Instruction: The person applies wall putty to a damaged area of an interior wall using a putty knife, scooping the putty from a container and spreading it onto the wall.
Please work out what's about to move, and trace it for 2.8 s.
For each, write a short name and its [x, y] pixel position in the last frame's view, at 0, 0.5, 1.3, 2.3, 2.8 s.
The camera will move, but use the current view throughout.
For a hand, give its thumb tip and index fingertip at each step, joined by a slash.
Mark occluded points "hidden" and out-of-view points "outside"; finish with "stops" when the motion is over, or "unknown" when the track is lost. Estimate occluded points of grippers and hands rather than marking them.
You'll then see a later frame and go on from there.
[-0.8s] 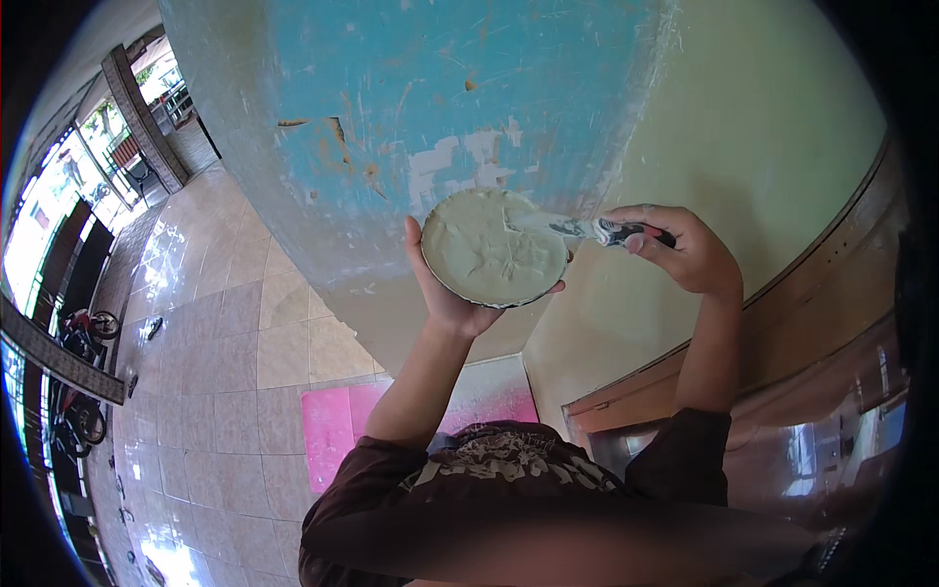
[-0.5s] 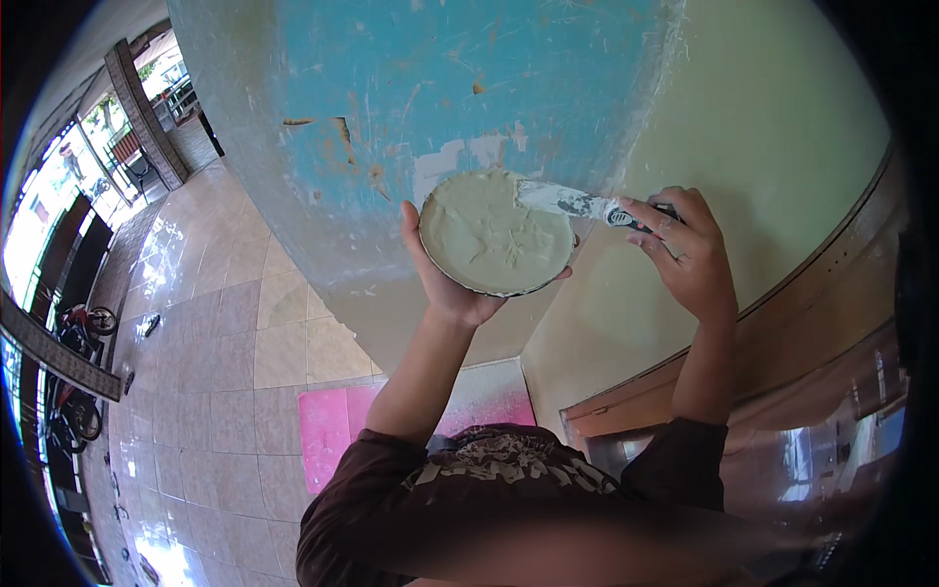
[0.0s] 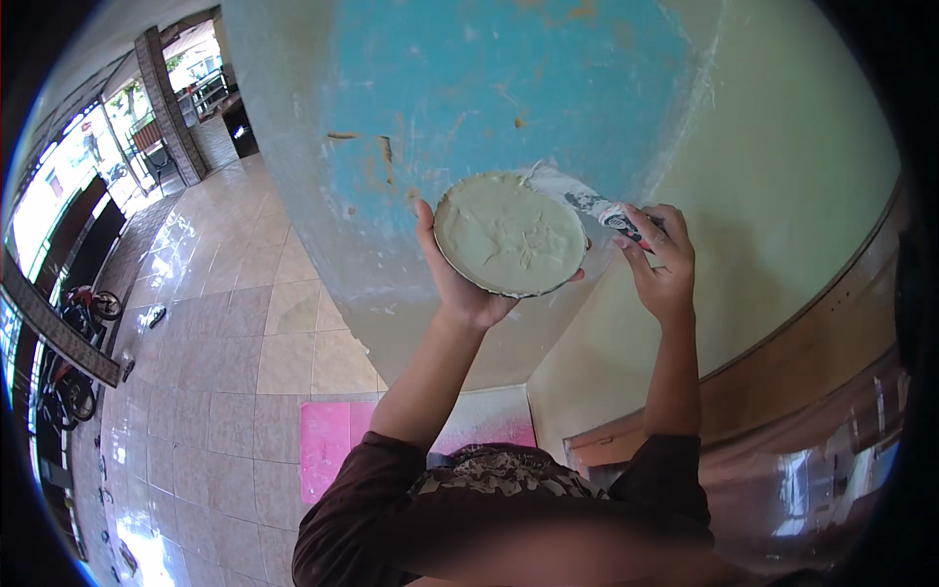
round container of wall putty: [509, 235] [473, 217] [383, 219] hidden hidden
putty knife with red and black handle: [602, 210] [547, 91] [452, 20] [435, 19] [426, 4]
left hand: [416, 202]/[513, 174] [380, 201]/[465, 163] [304, 220]/[383, 172] unknown
right hand: [620, 235]/[626, 200] [544, 134]/[560, 94] [447, 66]/[456, 30] [430, 65]/[435, 27] [418, 51]/[422, 13]

